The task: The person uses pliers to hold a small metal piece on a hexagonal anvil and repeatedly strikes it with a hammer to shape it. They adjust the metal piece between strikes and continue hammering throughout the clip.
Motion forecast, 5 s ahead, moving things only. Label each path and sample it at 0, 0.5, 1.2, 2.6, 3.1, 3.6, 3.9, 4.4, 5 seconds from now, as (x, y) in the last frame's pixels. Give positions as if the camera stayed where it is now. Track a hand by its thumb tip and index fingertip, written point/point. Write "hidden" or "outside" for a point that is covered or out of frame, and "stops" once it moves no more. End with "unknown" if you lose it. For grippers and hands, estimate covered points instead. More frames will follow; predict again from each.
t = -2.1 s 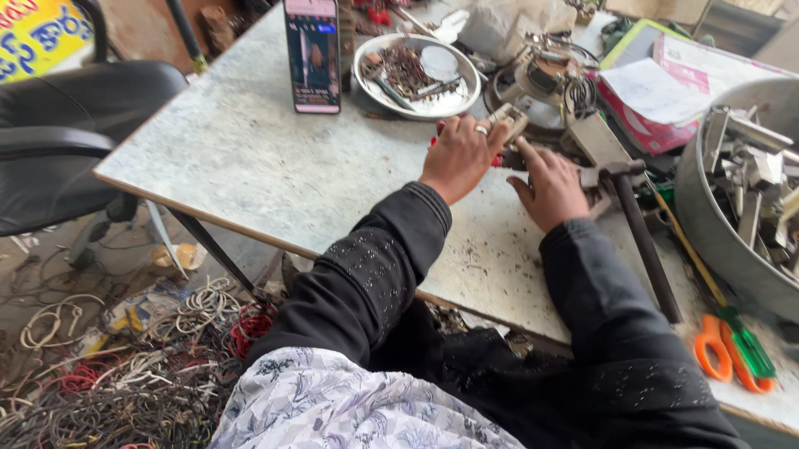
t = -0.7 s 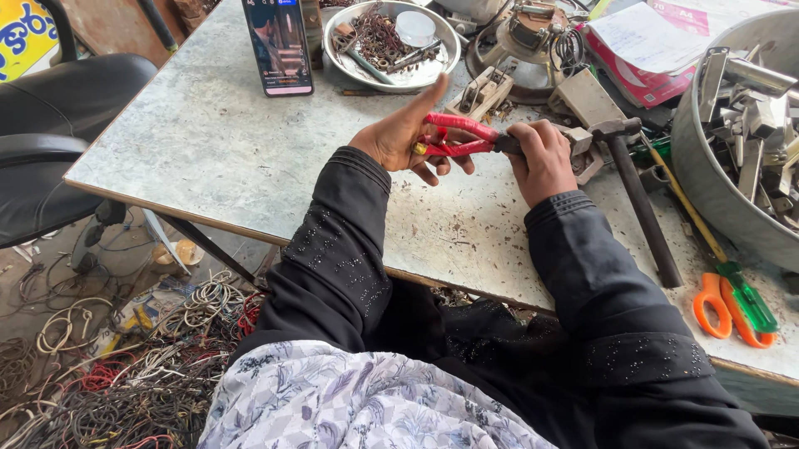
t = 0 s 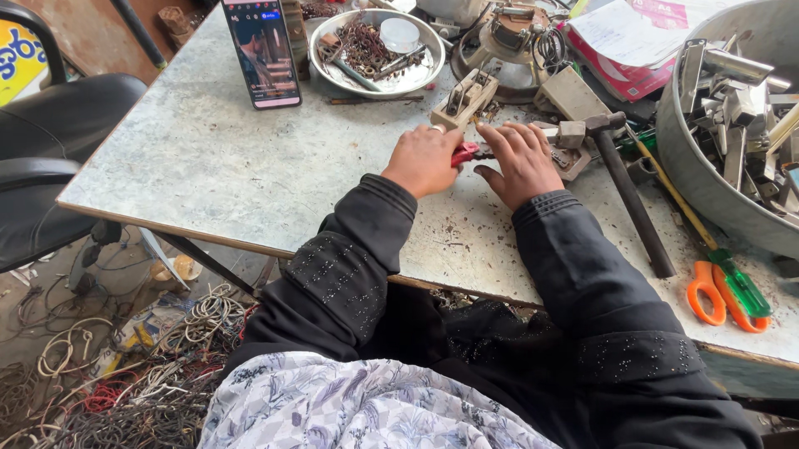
red-handled pliers: (464, 153) (467, 148) (458, 151) (456, 151) (457, 148) (466, 137) stops
claw hammer: (625, 188) (625, 188) (599, 204) (558, 234) (566, 241) (558, 222) (532, 199) (539, 204) (542, 206)
small metal bar with block end: (561, 132) (541, 138) (532, 136) (524, 141) (529, 143) (534, 146) stops
left hand: (457, 170)/(453, 147) (449, 144)/(450, 141) (442, 154)/(441, 133) (434, 149)/(437, 142) (437, 141)/(441, 134) (445, 132)/(454, 124) stops
right hand: (477, 173)/(482, 125) (604, 172)/(632, 151) (619, 203)/(650, 169) (584, 221)/(611, 178) (580, 226)/(604, 182) (582, 238)/(602, 192) stops

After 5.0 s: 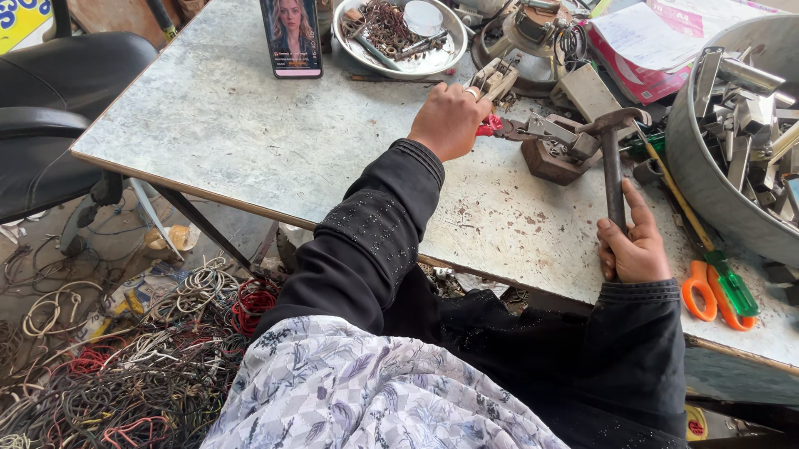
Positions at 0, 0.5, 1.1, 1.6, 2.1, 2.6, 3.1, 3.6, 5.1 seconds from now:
claw hammer: (613, 176) (612, 176) (612, 175) (614, 177) (743, 165) (750, 139) (636, 168) (626, 179) (626, 179)
right hand: (601, 223)/(624, 183) (600, 223)/(622, 183) (601, 222)/(624, 183) (602, 221)/(625, 182) (709, 228)/(706, 216) (686, 221)/(721, 167) (623, 226)/(653, 180) (616, 228)/(641, 193) (620, 229)/(636, 200)

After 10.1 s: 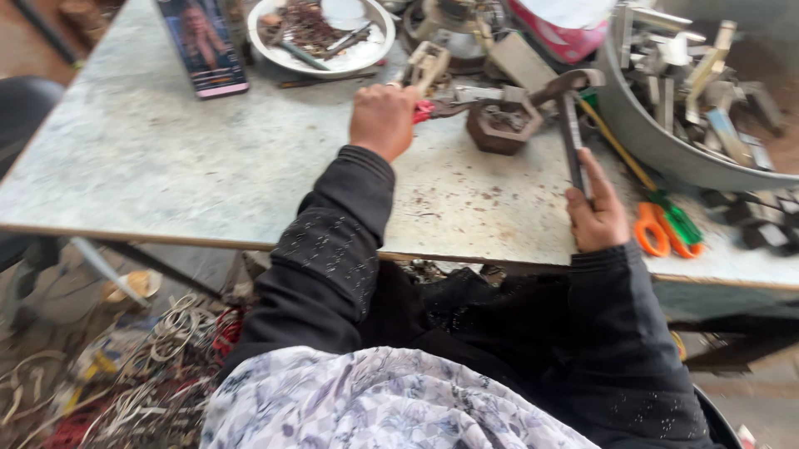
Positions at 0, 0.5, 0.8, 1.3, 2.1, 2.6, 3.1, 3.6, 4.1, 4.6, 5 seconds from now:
red-handled pliers: (424, 111) (421, 114) (420, 112) (422, 111) (424, 113) (423, 115) (416, 116) (416, 118) (418, 118) (410, 117) (401, 162)
claw hammer: (572, 137) (695, 127) (657, 98) (670, 100) (558, 139) (564, 133) (546, 125) (559, 129) (562, 128) (593, 141) (561, 157)
small metal bar with block end: (489, 95) (487, 100) (484, 100) (485, 99) (487, 98) (489, 102) (479, 98) (479, 105) (480, 104) (477, 88) (482, 72)
left hand: (406, 107)/(409, 105) (401, 109)/(403, 108) (397, 108)/(401, 109) (402, 106)/(408, 104) (403, 106)/(406, 106) (401, 104)/(405, 102) (395, 108)/(399, 107) (395, 108)/(398, 106) (396, 108)/(398, 107) (388, 119)/(390, 114) (405, 169)/(399, 155)
right hand: (568, 197)/(585, 156) (653, 161)/(685, 133) (637, 157)/(665, 113) (646, 139)/(674, 93) (561, 194)/(577, 162) (562, 191)/(573, 169) (551, 183)/(570, 143) (596, 167)/(624, 127) (592, 165)/(602, 151) (585, 197)/(612, 158) (571, 209)/(578, 173)

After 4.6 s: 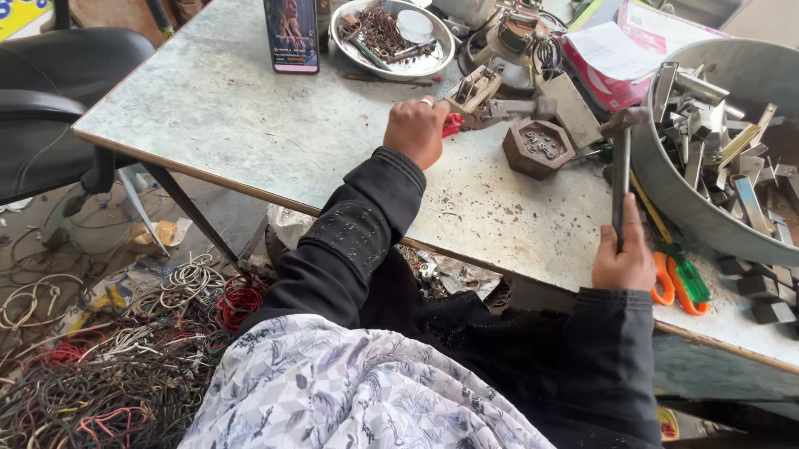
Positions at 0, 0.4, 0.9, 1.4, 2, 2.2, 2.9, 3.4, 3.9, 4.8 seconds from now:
red-handled pliers: (454, 123) (439, 160) (436, 166) (439, 161) (443, 173) (443, 175) (457, 187) stops
claw hammer: (621, 177) (587, 187) (589, 189) (599, 188) (600, 201) stops
small metal bar with block end: (522, 109) (531, 93) (534, 102) (532, 99) (542, 118) (544, 126) (539, 165) (533, 179) stops
hexagonal iron anvil: (538, 148) (538, 148) (538, 148) (538, 148) (532, 154) (529, 169) (541, 181) stops
left hand: (433, 121)/(436, 117) (441, 167)/(438, 153) (440, 173)/(437, 162) (438, 169)/(437, 158) (443, 181)/(442, 168) (444, 183)/(443, 170) (445, 194)/(446, 180) stops
right hand: (603, 228)/(635, 197) (587, 238)/(600, 205) (591, 231)/(600, 209) (590, 222)/(592, 209) (526, 183)/(537, 157) (526, 210)/(535, 178) (581, 233)/(595, 213) (579, 241)/(597, 220) (599, 247)/(616, 228) (561, 276)/(615, 238)

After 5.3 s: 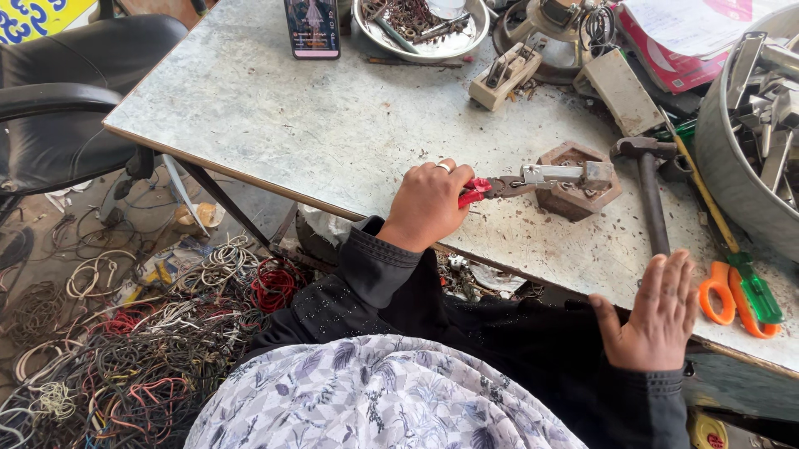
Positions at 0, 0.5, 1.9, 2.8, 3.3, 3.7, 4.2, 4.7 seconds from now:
red-handled pliers: (477, 190) (477, 189) (472, 186) (474, 173) (481, 166) (473, 175) (466, 176) (465, 176)
claw hammer: (653, 203) (653, 203) (694, 219) (616, 200) (617, 185) (671, 195) (680, 197) (664, 195)
small metal bar with block end: (567, 175) (567, 174) (558, 166) (545, 164) (545, 156) (557, 167) (555, 160) (555, 161)
left hand: (464, 201)/(461, 183) (463, 200)/(460, 183) (455, 189)/(460, 178) (445, 169)/(448, 167) (453, 166)/(456, 164) (455, 173)/(452, 167) (452, 181)/(453, 170) (456, 184)/(454, 169)
right hand: (595, 300)/(665, 253) (601, 307)/(679, 265) (660, 294)/(709, 242) (611, 264)/(615, 225) (623, 280)/(642, 231) (653, 256)/(660, 234) (658, 262)/(665, 240) (649, 262)/(657, 242)

